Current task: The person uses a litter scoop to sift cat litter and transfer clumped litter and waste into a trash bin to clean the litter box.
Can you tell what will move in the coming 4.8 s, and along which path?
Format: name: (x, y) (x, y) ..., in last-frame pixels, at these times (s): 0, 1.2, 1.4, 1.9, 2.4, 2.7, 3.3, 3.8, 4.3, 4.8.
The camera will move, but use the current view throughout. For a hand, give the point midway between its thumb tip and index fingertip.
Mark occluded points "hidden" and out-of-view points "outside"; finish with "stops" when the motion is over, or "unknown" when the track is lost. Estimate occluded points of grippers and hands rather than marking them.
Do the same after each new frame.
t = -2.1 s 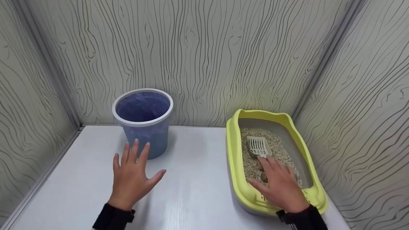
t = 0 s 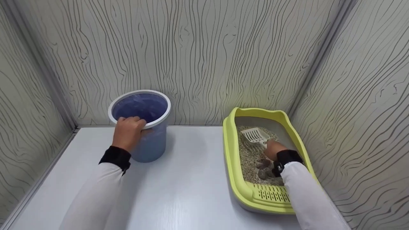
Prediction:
blue trash bin with white rim: (141, 125) (171, 148) stops
white slotted litter scoop: hidden (284, 152) (283, 154) (275, 159) (258, 153) (255, 150) (264, 131) (269, 124) (263, 129) (262, 131)
brown litter clump: hidden (265, 162) (265, 162) (260, 158) (249, 148) (247, 146) (258, 130) (261, 122) (257, 125) (257, 127)
left hand: (153, 136) (170, 169) stops

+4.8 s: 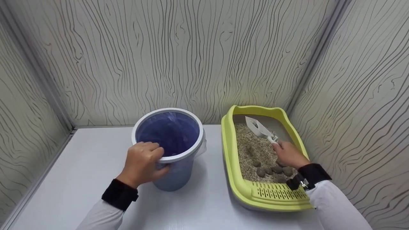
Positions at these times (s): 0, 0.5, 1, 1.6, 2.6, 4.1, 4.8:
white slotted litter scoop: (260, 128) (263, 126) (261, 130) (259, 125) (184, 123) (237, 110) (268, 139)
brown litter clump: (256, 125) (257, 125) (254, 132) (252, 127) (183, 129) hidden hidden
right hand: (279, 153) (280, 151) (279, 153) (279, 147) (212, 134) (262, 131) (289, 151)

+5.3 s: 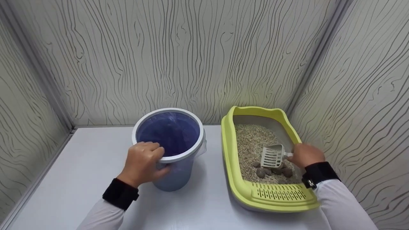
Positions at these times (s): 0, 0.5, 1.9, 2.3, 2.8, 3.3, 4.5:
white slotted litter scoop: (274, 156) (266, 159) (258, 140) (260, 133) (264, 125) (264, 127) (263, 130)
brown litter clump: (257, 165) (254, 164) (250, 141) (252, 134) (257, 125) (258, 126) (262, 129)
right hand: (294, 165) (288, 168) (275, 157) (280, 155) stops

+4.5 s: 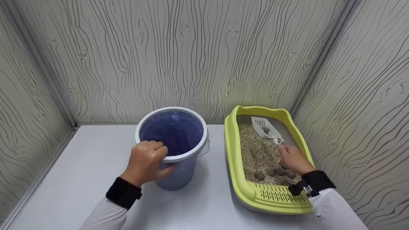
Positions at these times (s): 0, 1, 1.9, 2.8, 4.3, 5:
white slotted litter scoop: (267, 130) (264, 138) (264, 131) (200, 113) (198, 116) (260, 112)
brown litter clump: (266, 130) (263, 141) (264, 137) (198, 123) hidden hidden
right hand: (285, 155) (284, 160) (285, 153) (229, 131) (228, 135) (281, 136)

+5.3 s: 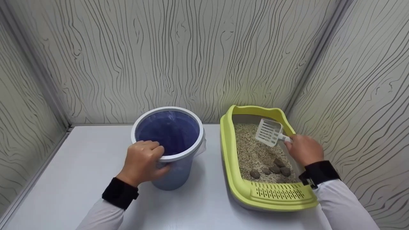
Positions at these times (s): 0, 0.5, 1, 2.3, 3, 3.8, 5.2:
white slotted litter scoop: (271, 133) (283, 144) (286, 152) (256, 152) (248, 149) (259, 127) (260, 130)
brown litter clump: (279, 163) (279, 163) (279, 163) (241, 154) (247, 140) (254, 124) (260, 126)
right hand: (291, 147) (299, 156) (303, 160) (274, 161) (259, 159) (276, 150) (280, 152)

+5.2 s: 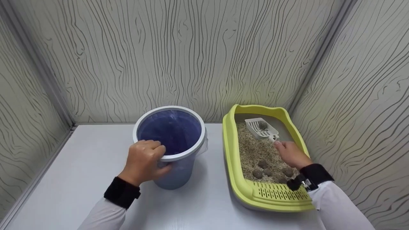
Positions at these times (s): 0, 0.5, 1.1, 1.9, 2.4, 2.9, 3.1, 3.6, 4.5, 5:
white slotted litter scoop: (263, 130) (264, 125) (260, 128) (255, 137) (258, 132) (259, 133) (259, 129) (250, 120) (199, 111) (185, 118)
brown litter clump: (263, 125) (262, 119) (256, 135) (252, 138) (253, 139) (254, 137) (254, 133) (244, 124) (196, 121) (188, 125)
right hand: (283, 152) (283, 150) (280, 152) (275, 157) (280, 156) (278, 154) (279, 149) (272, 141) (228, 130) (215, 129)

